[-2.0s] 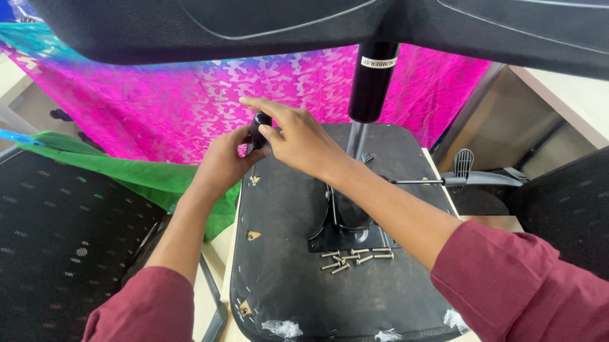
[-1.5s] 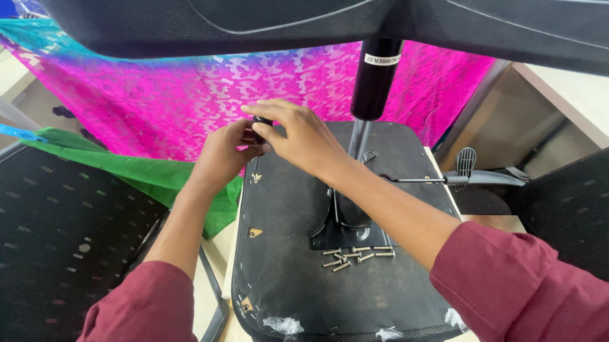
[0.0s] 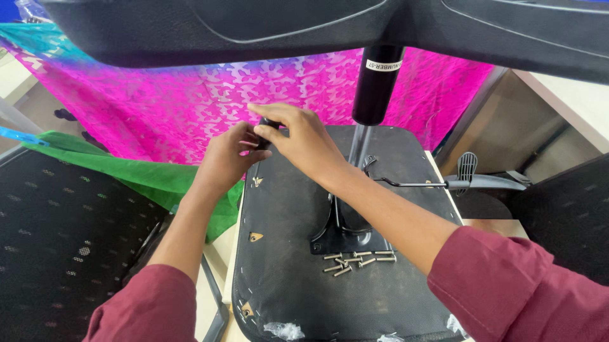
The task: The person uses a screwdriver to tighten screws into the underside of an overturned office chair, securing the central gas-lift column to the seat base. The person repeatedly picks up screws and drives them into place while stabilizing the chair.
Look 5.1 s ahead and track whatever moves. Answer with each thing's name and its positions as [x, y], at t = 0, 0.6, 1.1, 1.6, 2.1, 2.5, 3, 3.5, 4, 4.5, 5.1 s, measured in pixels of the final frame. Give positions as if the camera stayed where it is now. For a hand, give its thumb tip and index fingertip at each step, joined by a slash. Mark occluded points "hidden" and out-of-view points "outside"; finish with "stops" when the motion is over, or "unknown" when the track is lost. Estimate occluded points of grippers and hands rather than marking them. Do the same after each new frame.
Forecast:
left hand: [269, 154]/[257, 136] [270, 149]/[269, 131] [272, 149]/[262, 135] [270, 151]/[259, 132] [272, 155]/[259, 134] [275, 149]/[265, 128] [278, 150]/[266, 126] [270, 153]/[262, 137] [271, 155]/[261, 138] [273, 157]/[261, 140] [271, 155]/[256, 141]
right hand: [257, 127]/[252, 103] [265, 123]/[256, 89] [260, 124]/[247, 93] [257, 119]/[245, 95] [259, 128]/[251, 109] [258, 121]/[246, 96] [259, 119]/[249, 94] [255, 120]/[245, 94] [258, 126]/[253, 105] [264, 119]/[261, 91] [271, 128]/[264, 108]

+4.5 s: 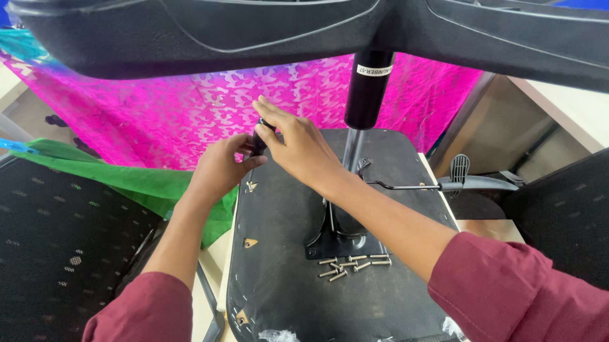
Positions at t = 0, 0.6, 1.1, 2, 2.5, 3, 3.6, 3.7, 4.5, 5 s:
right hand: [255, 123]/[252, 95] [263, 132]/[255, 112] [258, 137]/[250, 118] [254, 130]/[248, 105] [256, 132]/[250, 116] [260, 135]/[252, 119] [258, 125]/[248, 99] [259, 122]/[248, 93] [260, 133]/[253, 115] [255, 133]/[246, 112]

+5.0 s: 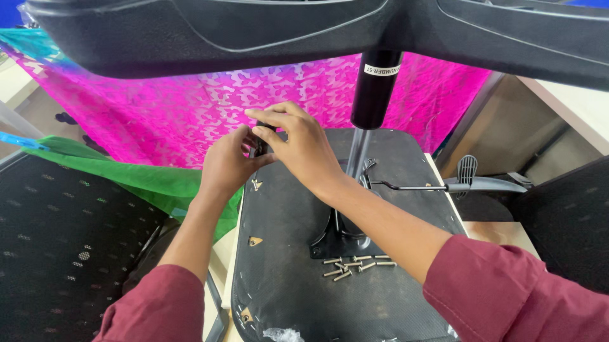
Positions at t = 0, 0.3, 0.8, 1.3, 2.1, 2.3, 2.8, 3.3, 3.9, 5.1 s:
black-handled screwdriver: [261, 148] [263, 146] [262, 145] [260, 144] [261, 147] [260, 146] [260, 144] [260, 145] [258, 145] [306, 139]
left hand: [272, 161]/[251, 143] [270, 155]/[266, 141] [270, 154]/[262, 138] [266, 152]/[260, 139] [275, 155]/[260, 132] [271, 155]/[258, 140] [271, 155]/[258, 139] [268, 155]/[256, 139] [270, 157]/[251, 142] [255, 171]/[243, 176]
right hand: [261, 133]/[253, 111] [262, 121]/[253, 89] [266, 119]/[256, 84] [261, 120]/[249, 90] [264, 129]/[252, 105] [259, 121]/[249, 92] [257, 119]/[250, 91] [257, 125]/[247, 98] [259, 128]/[249, 105] [319, 130]/[319, 104]

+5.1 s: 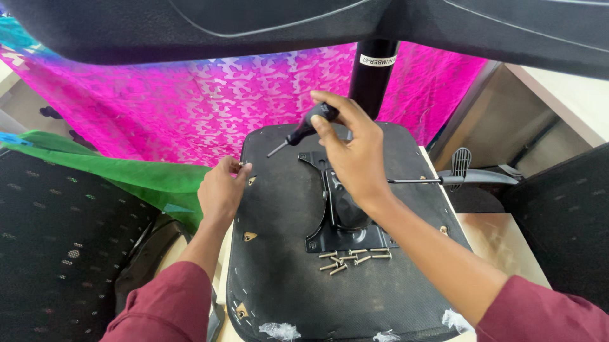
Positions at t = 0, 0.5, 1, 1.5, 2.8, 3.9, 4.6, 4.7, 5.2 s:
black-handled screwdriver: [301, 131] [380, 155] [387, 222] [382, 245] [427, 257] [428, 254] [428, 252] [429, 247] [453, 204]
silver screw: [242, 165] [274, 206] [312, 253] hidden [314, 253] stops
silver screw: [382, 256] [382, 256] [382, 256] [382, 256] hidden [394, 237] stops
left hand: [249, 166]/[238, 170] [313, 243]/[310, 236] [316, 258]/[314, 248] [327, 249]/[327, 240] [396, 259]/[389, 255] [398, 238]/[393, 233] stops
right hand: [314, 121]/[314, 96] [427, 132]/[431, 116] [444, 198]/[434, 192] [433, 218]/[425, 211] [447, 209]/[444, 221] [465, 214]/[447, 220] [472, 217]/[450, 219] [470, 215]/[454, 214] [482, 171]/[497, 158]

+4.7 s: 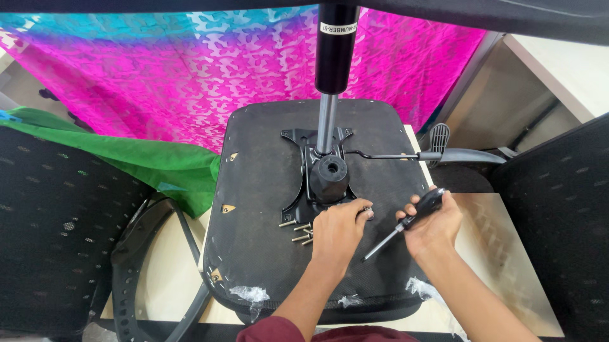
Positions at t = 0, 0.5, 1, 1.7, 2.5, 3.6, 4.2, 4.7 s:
black-handled screwdriver: [405, 222] [420, 174] [401, 172] [394, 174] [387, 175] [389, 179] stops
left hand: [372, 210]/[368, 204] [372, 214]/[367, 208] [369, 215]/[366, 206] [376, 213]/[371, 193] [395, 189]/[380, 161] [398, 189]/[384, 169] [405, 197]/[381, 156] [397, 190]/[381, 167]
right hand: [446, 191]/[431, 189] [448, 140]/[465, 127] [409, 141]/[428, 117] [412, 150]/[413, 123] [411, 148]/[401, 125] [399, 154]/[401, 137] [398, 156]/[398, 134] [390, 158]/[396, 142]

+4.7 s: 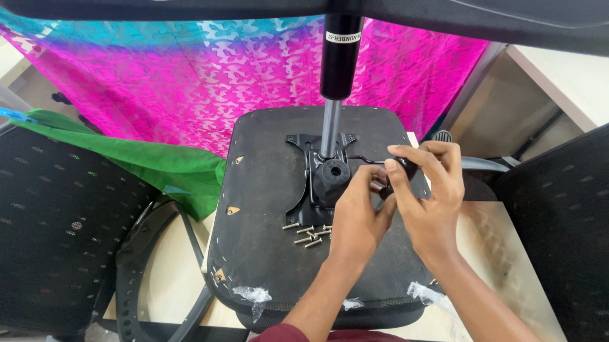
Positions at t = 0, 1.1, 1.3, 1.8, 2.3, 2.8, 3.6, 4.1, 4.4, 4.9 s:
black-handled screwdriver: [388, 189] [389, 180] [390, 176] [388, 182] [389, 181] [385, 182] [388, 188] [385, 187] stops
left hand: [398, 196]/[382, 172] [400, 189]/[387, 169] [399, 185]/[394, 164] [396, 192]/[381, 172] [397, 190]/[389, 170] [398, 188]/[382, 161] [401, 202]/[381, 164] [398, 196]/[382, 180] [399, 198]/[383, 174] [396, 191]/[386, 176]
right hand: [391, 164]/[397, 149] [397, 151]/[401, 134] [405, 154]/[406, 131] [391, 154]/[396, 135] [409, 158]/[398, 138] [396, 160]/[397, 141] [393, 158]/[398, 138] [399, 159]/[397, 140] [391, 164]/[399, 148] [404, 164]/[397, 142]

